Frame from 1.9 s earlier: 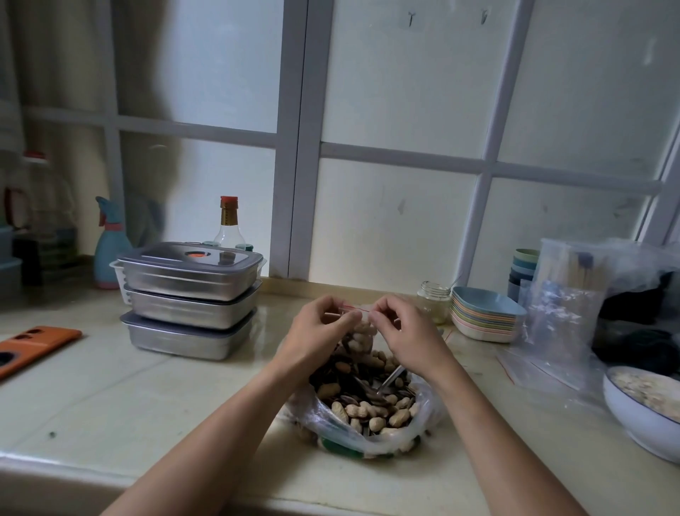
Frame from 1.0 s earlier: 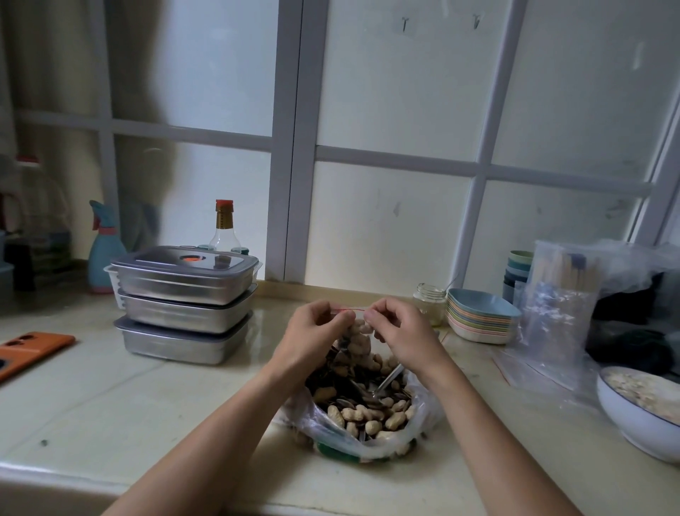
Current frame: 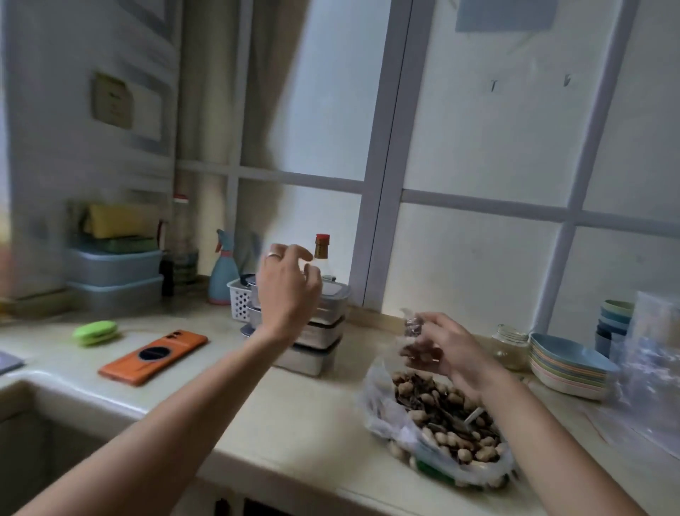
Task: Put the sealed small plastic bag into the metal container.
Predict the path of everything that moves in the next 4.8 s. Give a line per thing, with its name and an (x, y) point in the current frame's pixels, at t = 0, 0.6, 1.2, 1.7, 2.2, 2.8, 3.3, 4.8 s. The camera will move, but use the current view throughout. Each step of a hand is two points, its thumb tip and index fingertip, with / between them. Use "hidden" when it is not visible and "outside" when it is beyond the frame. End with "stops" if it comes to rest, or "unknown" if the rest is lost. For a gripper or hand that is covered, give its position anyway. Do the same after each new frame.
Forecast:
small clear zip bag of nuts: (415, 335) (365, 317) (352, 391) (305, 330) hidden hidden hidden (264, 391)
large rectangular metal container: (324, 305) (297, 308) (269, 390) stops
translucent gray lid with orange valve: (327, 288) (300, 291) (273, 366) (274, 376) (274, 376) (274, 374) (274, 370) (298, 309)
left hand: (309, 266)/(310, 259) (264, 274)/(263, 289) (227, 336)/(220, 362) (293, 315)/(289, 323) (268, 314)/(264, 339) (247, 319)/(241, 336) (247, 318)/(240, 335) (299, 368)/(281, 381)
right hand: (415, 336)/(409, 329) (355, 284)/(354, 302) (314, 375)/(333, 375) (283, 342)/(303, 319) (327, 351)/(337, 367) (320, 346)/(337, 338) (313, 330)/(340, 331) (334, 339)/(316, 321)

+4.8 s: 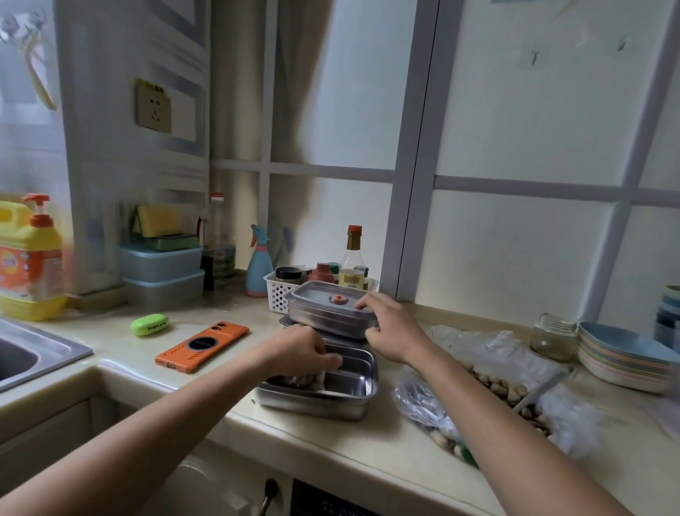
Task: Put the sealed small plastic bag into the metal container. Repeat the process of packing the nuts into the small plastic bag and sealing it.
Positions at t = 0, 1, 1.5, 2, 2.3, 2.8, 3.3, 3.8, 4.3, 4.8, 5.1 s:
small clear zip bag of nuts: (306, 379) (353, 378) (358, 375) stops
small clear zip bag of nuts: hidden hidden hidden hidden (505, 322) (482, 325) (490, 339) (483, 340) (483, 338) (486, 343) (475, 334)
left hand: (338, 357)/(322, 370) (347, 370)/(336, 370) (477, 337)/(487, 344) (475, 338)/(487, 345) (478, 324)/(475, 305) (468, 320)/(462, 310) (490, 328)/(487, 319) (474, 333)/(480, 312) (462, 339)/(476, 313) (507, 343)/(487, 327) (495, 334)/(477, 332)
right hand: (371, 329)/(353, 311) (488, 328)/(474, 322) (530, 352)/(523, 355) (526, 356)/(524, 357) (522, 316)/(517, 324) (507, 322)/(499, 311) (490, 322)/(501, 320) (493, 330)/(484, 330) (501, 319)/(495, 330) (496, 319)/(482, 325) (516, 318)/(500, 318)

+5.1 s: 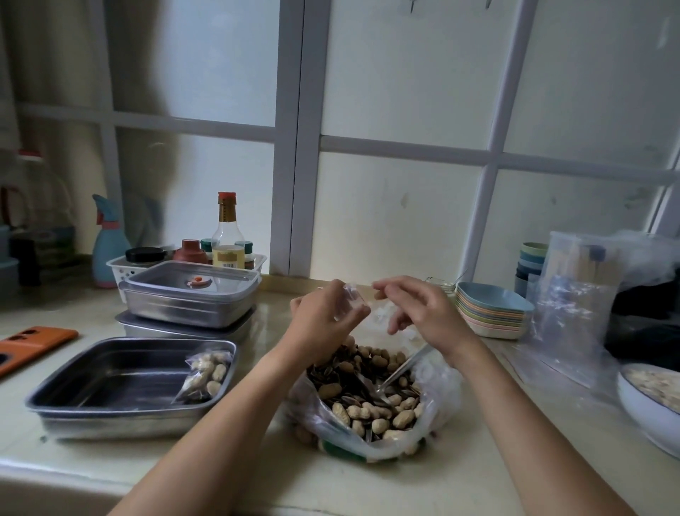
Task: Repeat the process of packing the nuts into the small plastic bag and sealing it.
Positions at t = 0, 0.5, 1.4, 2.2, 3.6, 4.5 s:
small clear zip bag of nuts: (352, 306) (329, 313) (328, 372) (340, 333) (374, 352) (363, 339)
long-handled metal spoon: (404, 368) (411, 362) (430, 307) (436, 301) (462, 310) (418, 258)
left hand: (371, 304)/(354, 305) (336, 319)/(323, 330) (337, 404)/(356, 364) (358, 366)/(355, 329) (386, 374)/(358, 354) (390, 356)/(356, 345)
right hand: (390, 285)/(376, 286) (441, 330)/(442, 334) (428, 275)/(427, 287) (428, 286)/(425, 296) (473, 296)/(462, 299) (425, 227)/(422, 249)

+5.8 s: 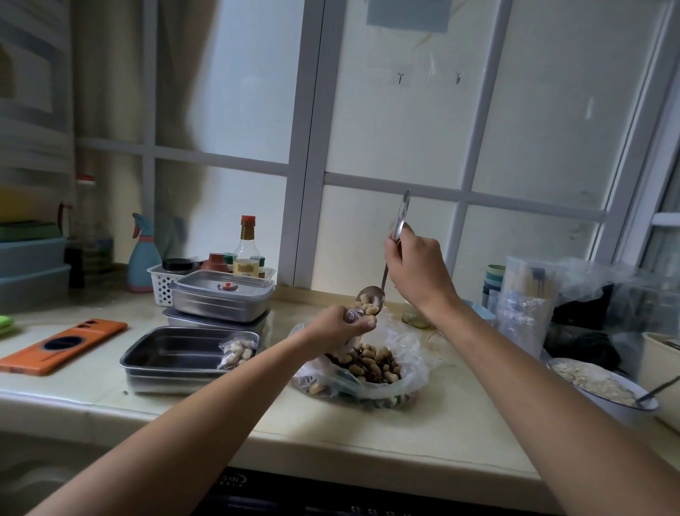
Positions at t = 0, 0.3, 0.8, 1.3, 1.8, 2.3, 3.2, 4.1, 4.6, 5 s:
small clear zip bag of nuts: (350, 333) (349, 333) (349, 334) (346, 334) (334, 330) (327, 319) (328, 324) (342, 326) (338, 340) (348, 342)
long-handled metal spoon: (390, 259) (391, 257) (389, 259) (383, 257) (416, 275) (419, 300) (387, 301) (408, 328) (424, 303) (417, 266)
left hand: (379, 323)/(357, 332) (379, 323)/(358, 331) (377, 321)/(357, 330) (374, 317)/(359, 324) (345, 303)/(340, 302) (346, 302)/(335, 307) (340, 315)/(312, 296) (357, 315)/(332, 301) (354, 337)/(341, 323) (371, 330)/(355, 327)
right hand: (392, 236)/(390, 247) (392, 236)/(390, 246) (389, 241)/(389, 253) (387, 239)/(387, 251) (429, 253)/(424, 267) (430, 278)/(425, 293) (388, 283)/(390, 300) (419, 319)/(409, 331) (444, 289)/(434, 298) (431, 248)/(420, 261)

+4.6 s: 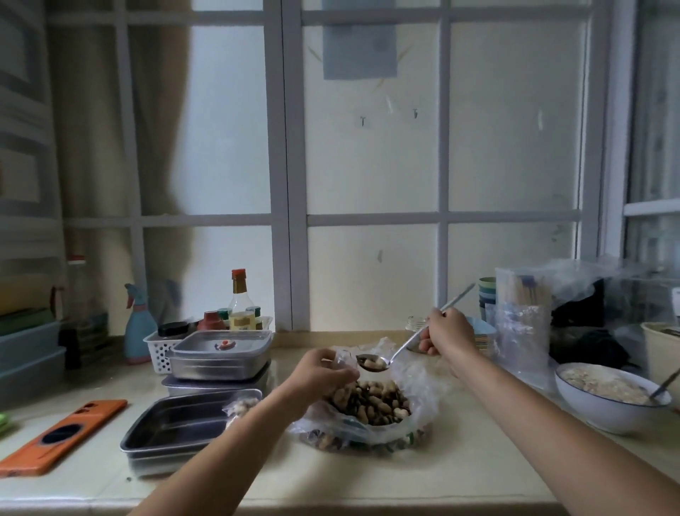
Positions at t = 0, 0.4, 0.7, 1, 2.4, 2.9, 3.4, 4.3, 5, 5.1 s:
small clear zip bag of nuts: (342, 383) (352, 383) (355, 380) (353, 379) (331, 371) (331, 373) (338, 379) (351, 384) (342, 372) (343, 370)
long-handled metal spoon: (421, 330) (406, 295) (374, 297) (371, 298) (376, 351) (414, 350) (424, 318) (374, 300) (408, 372) (402, 379)
left hand: (356, 377)/(342, 365) (372, 368)/(356, 366) (370, 363)/(359, 366) (364, 363)/(354, 366) (336, 356)/(344, 366) (340, 363)/(344, 370) (353, 366)/(347, 356) (366, 365)/(360, 370) (357, 349)/(339, 348) (357, 349)/(337, 344)
right hand: (438, 313)/(429, 324) (416, 277)/(408, 290) (371, 287)/(371, 289) (368, 289)/(366, 285) (367, 336)/(369, 341) (420, 328)/(415, 342) (441, 297)/(431, 308) (372, 286)/(370, 292) (403, 354)/(411, 379) (397, 369)/(409, 390)

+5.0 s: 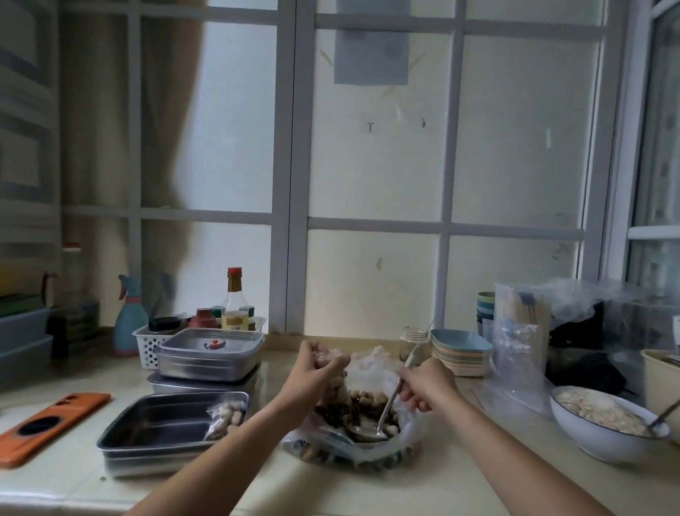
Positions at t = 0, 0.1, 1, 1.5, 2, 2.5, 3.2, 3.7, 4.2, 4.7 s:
small clear zip bag of nuts: (333, 381) (334, 379) (342, 376) (358, 370) (363, 386) (359, 385) (354, 384) (356, 386) (352, 381) (347, 380)
long-handled metal spoon: (399, 385) (393, 392) (382, 406) stops
left hand: (349, 358)/(330, 355) (349, 358)/(330, 352) (360, 367)/(331, 339) (330, 353)/(327, 339) (334, 352)/(337, 345) (348, 370)/(339, 361) (346, 364)/(338, 352) (345, 364)/(338, 353) (355, 362)/(351, 370) (349, 357)/(349, 366)
right hand: (396, 366)/(403, 392) (389, 380)/(399, 403) (345, 358)/(344, 361) (364, 347)/(362, 352) (364, 365)/(364, 368) (363, 359)/(360, 363) (364, 368)/(354, 367) (359, 365)/(360, 370) (358, 360)/(358, 361) (355, 361)/(357, 356)

